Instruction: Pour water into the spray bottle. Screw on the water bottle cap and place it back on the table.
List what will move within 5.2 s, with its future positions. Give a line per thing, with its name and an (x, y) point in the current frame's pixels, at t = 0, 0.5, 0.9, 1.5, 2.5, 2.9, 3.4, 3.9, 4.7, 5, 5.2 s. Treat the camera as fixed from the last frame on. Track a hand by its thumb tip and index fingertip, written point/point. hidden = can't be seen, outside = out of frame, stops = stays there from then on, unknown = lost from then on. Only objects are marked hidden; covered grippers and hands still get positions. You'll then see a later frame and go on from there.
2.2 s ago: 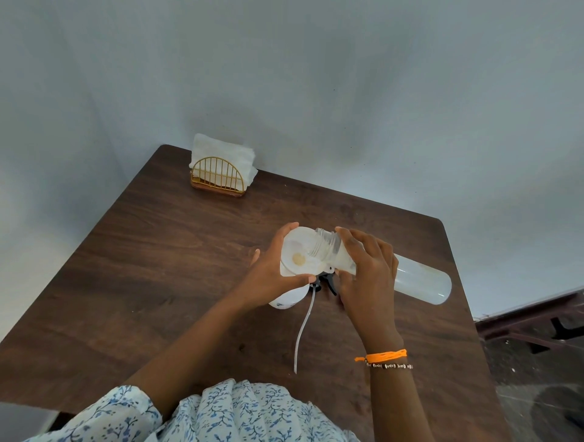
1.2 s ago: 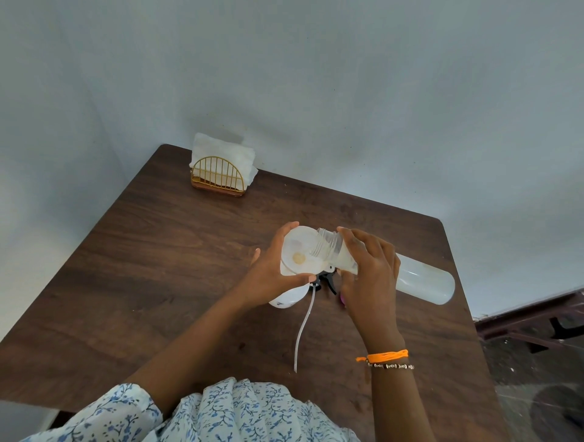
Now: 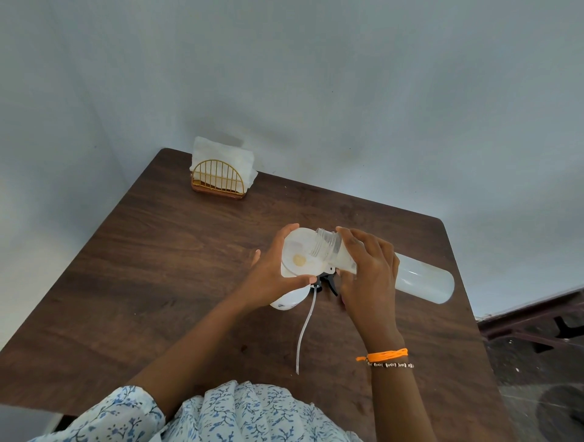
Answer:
clear water bottle: (386, 267) (386, 268) (387, 267) (387, 267) (366, 266) (364, 246) (373, 206) (386, 145) (365, 164) (361, 161) (362, 159)
purple bottle cap: (349, 299) (349, 299) (349, 299) (349, 299) (349, 299) (349, 299) (349, 299) (349, 299) (348, 295) (364, 268) (385, 228)
left hand: (316, 274)/(297, 223) (315, 275)/(297, 223) (316, 275)/(298, 223) (315, 275)/(297, 223) (317, 276)/(298, 223) (318, 277)/(300, 223) (326, 254)/(306, 197) (380, 196)/(369, 145) (365, 209)/(352, 173) (360, 205)/(345, 169) (359, 204)/(345, 166)
right hand: (340, 269)/(342, 231) (341, 268)/(342, 230) (343, 268)/(342, 231) (341, 269)/(342, 232) (331, 264)/(343, 227) (339, 246)/(364, 211) (358, 194)/(386, 160) (398, 110)/(426, 81) (340, 302)/(350, 287) (352, 272)/(366, 259) (369, 228)/(383, 215)

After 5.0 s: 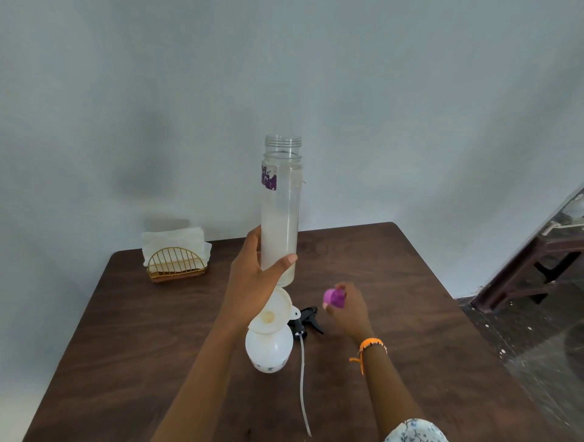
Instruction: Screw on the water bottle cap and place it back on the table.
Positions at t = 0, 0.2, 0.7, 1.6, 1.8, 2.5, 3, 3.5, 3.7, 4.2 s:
clear water bottle: (280, 213) (280, 212) (267, 176) (252, 163) (251, 165) (253, 164) (245, 167) (238, 166) stops
purple bottle cap: (335, 297) (333, 257) (309, 70) (239, 31) (244, 37) (243, 39) (228, 44) (207, 41) (224, 59) (226, 61)
left hand: (293, 251)/(271, 224) (292, 251)/(269, 222) (282, 214)/(250, 186) (262, 203)/(233, 159) (264, 204)/(231, 160) (267, 199)/(230, 159) (260, 197)/(220, 166) (257, 198)/(214, 162) stops
right hand: (325, 306)/(334, 288) (319, 263)/(327, 246) (312, 77)/(306, 61) (268, 55)/(243, 27) (255, 59)/(246, 39) (278, 39)/(274, 25) (275, 49)/(280, 28) (300, 26)/(284, 32) (288, 44)/(287, 36) (282, 51)/(278, 46)

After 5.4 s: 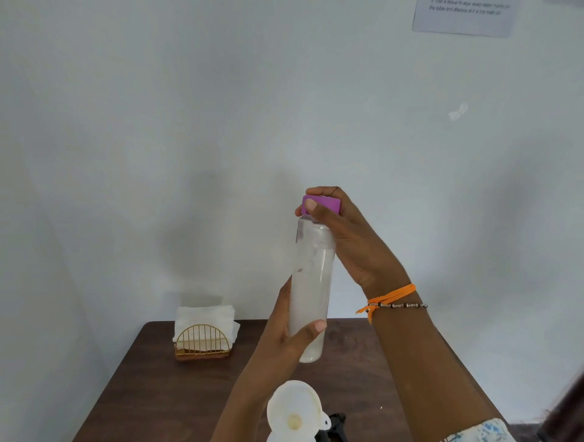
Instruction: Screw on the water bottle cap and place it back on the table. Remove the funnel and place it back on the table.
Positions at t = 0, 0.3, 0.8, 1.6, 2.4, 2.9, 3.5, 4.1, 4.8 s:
clear water bottle: (312, 283) (311, 280) (292, 273) (273, 301) (259, 316) stops
purple bottle cap: (321, 206) (319, 210) (308, 217) (276, 273) (260, 289) stops
white plastic funnel: (295, 410) (295, 410) (295, 410) (295, 410) (295, 410) (295, 410) (295, 410) (299, 409) (326, 407)
left hand: (326, 317)/(299, 273) (325, 312)/(300, 275) (300, 302)/(273, 269) (272, 363)/(264, 339) (263, 359)/(262, 344) (264, 358)/(268, 341) (272, 418)/(283, 400) (300, 432)/(295, 413) (298, 436)/(297, 413)
right hand: (306, 204)/(303, 195) (295, 204)/(305, 194) (290, 219)/(290, 200) (262, 287)/(269, 264) (255, 298)/(257, 281) (264, 315)/(265, 287) (290, 366)/(284, 355) (315, 402)/(311, 392) (337, 411)/(330, 400)

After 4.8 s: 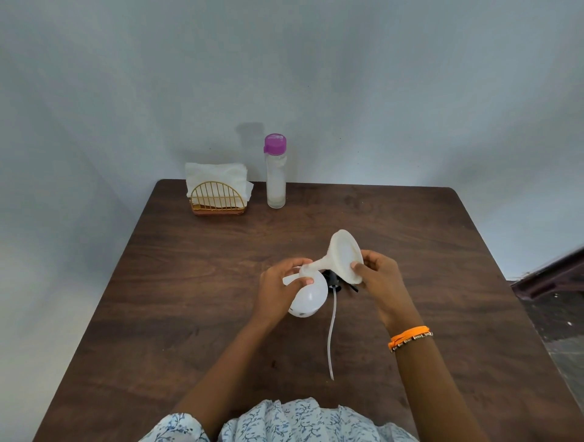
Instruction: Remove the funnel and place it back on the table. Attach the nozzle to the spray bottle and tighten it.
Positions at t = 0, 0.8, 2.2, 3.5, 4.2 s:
white plastic funnel: (341, 257) (348, 253) (319, 213) (312, 195) (312, 195)
left hand: (312, 278)/(312, 260) (310, 278)/(311, 259) (294, 231)/(294, 225) (288, 246)/(295, 236) (317, 280)/(313, 265)
right hand: (351, 261)/(345, 252) (354, 265)/(349, 256) (332, 215)/(331, 208) (333, 239)/(332, 234) (327, 286)/(340, 286)

